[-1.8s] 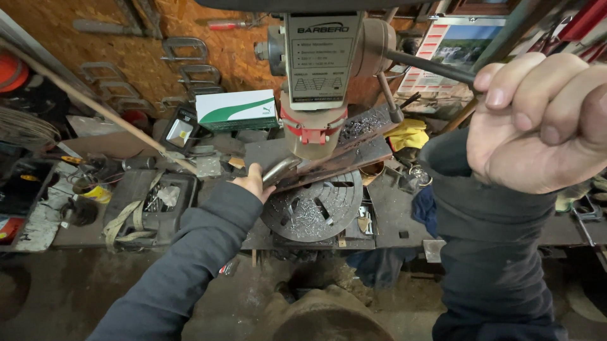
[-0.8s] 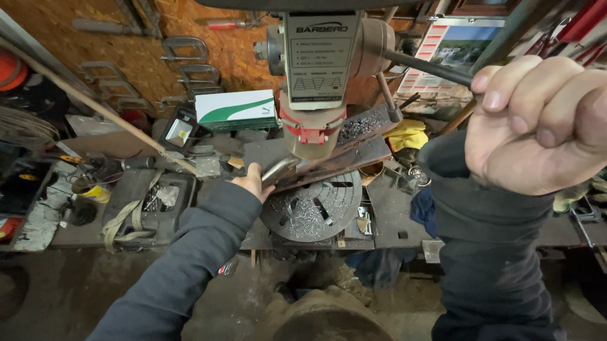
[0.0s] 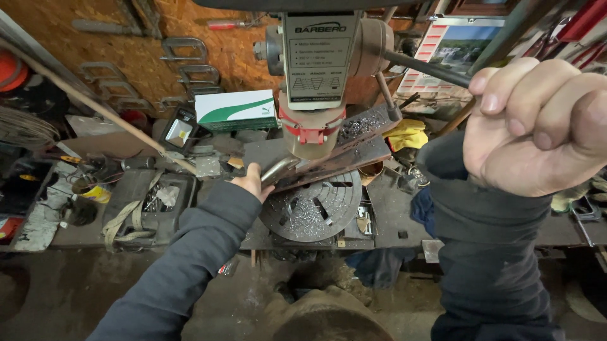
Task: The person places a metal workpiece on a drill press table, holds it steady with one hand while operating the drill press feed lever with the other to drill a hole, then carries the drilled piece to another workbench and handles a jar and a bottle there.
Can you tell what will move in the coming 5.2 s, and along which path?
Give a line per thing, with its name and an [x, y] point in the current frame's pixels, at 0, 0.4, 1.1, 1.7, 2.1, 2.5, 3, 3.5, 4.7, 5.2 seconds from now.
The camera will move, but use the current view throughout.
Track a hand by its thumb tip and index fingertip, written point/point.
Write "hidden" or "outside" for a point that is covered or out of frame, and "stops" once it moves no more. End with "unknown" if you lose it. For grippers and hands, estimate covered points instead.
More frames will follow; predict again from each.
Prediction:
drill press feed lever: [431, 69] [429, 69] [438, 68] [437, 64] [443, 61] [446, 60] [451, 60] [455, 60] [465, 61] [464, 59]
right hand: outside/[538, 139] outside/[535, 140] [606, 105]/[536, 143] [606, 104]/[534, 143] [605, 107]/[534, 143] [602, 107]/[533, 143] [605, 108]/[533, 143] [605, 116]/[533, 147] outside/[539, 154] [605, 123]/[535, 157]

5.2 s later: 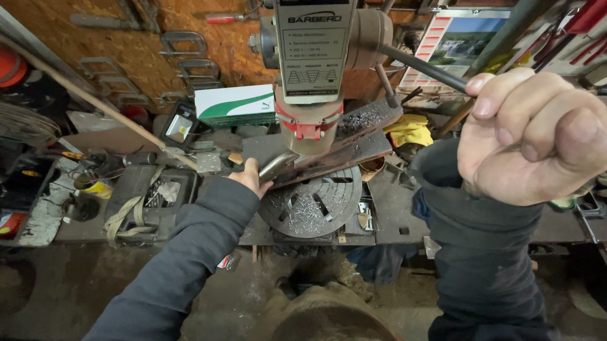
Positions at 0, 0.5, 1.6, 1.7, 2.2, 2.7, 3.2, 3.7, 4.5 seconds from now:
drill press feed lever: [427, 69] [434, 71] [426, 89] [431, 80] [413, 10] [374, 9] stops
locking pliers clamping a small metal workpiece: [274, 166] [276, 165] [277, 166] [279, 168] [291, 182] [294, 229] [289, 239] stops
left hand: [271, 184]/[253, 169] [272, 184]/[255, 167] [273, 183]/[258, 169] [274, 184]/[260, 170] [270, 195]/[261, 183] [278, 247]/[274, 233] [269, 251]/[271, 232] [271, 253]/[272, 237] [261, 253]/[270, 233]
right hand: [592, 122]/[524, 154] [593, 123]/[526, 159] [546, 161]/[506, 181] [541, 150]/[505, 171] [544, 87]/[517, 110] [426, 214]/[422, 218] [342, 245]/[336, 234] [338, 246]/[335, 234] [336, 248]/[336, 235]

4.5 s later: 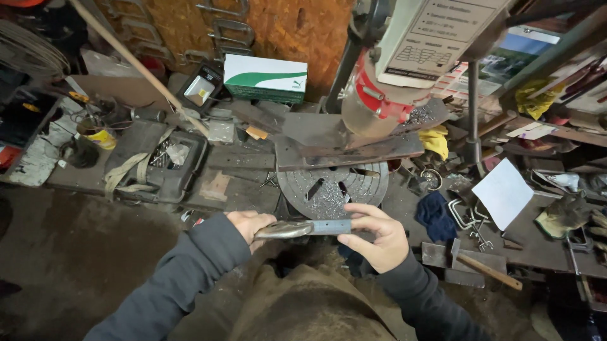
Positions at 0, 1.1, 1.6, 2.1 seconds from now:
locking pliers clamping a small metal workpiece: [294, 229] [297, 240] [299, 256] [282, 274]
left hand: [264, 240]/[275, 220] [276, 252]/[271, 241] [282, 273]/[274, 264] [288, 297]/[276, 298]
right hand: [345, 240]/[345, 227] [339, 114]/[369, 19] [392, 6]/outside [364, 164]/[352, 117]

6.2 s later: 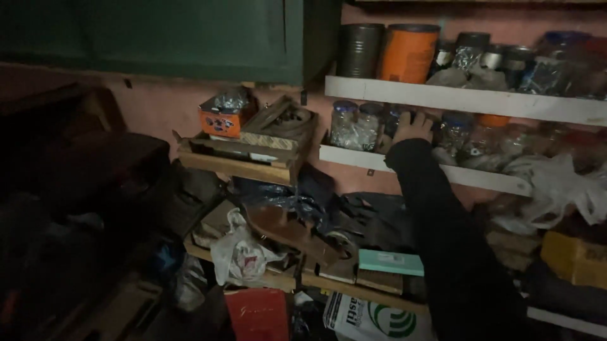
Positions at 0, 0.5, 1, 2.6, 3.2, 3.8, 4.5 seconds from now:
small glass jar: [414, 131] [427, 134] outside hidden hidden hidden hidden
blue patterned jar lid: hidden [424, 127] outside hidden hidden hidden hidden
right hand: [397, 132]/[406, 113] [404, 142]/[432, 117] outside unknown

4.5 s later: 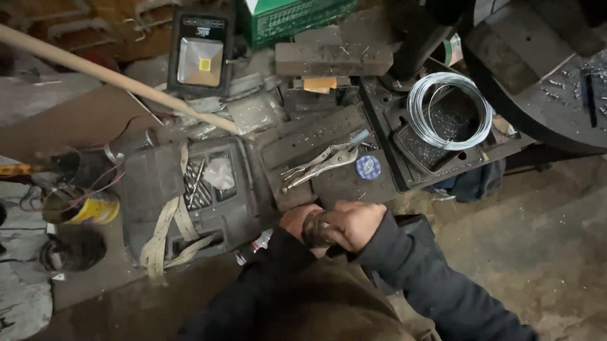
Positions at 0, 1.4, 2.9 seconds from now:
small glass jar: [318, 230] [329, 224] [333, 208]
left hand: [329, 244]/[323, 215] [341, 241]/[323, 205] [342, 229]/[319, 190]
right hand: [328, 233]/[326, 223] [382, 173]/[382, 167] [374, 197]/[378, 178]

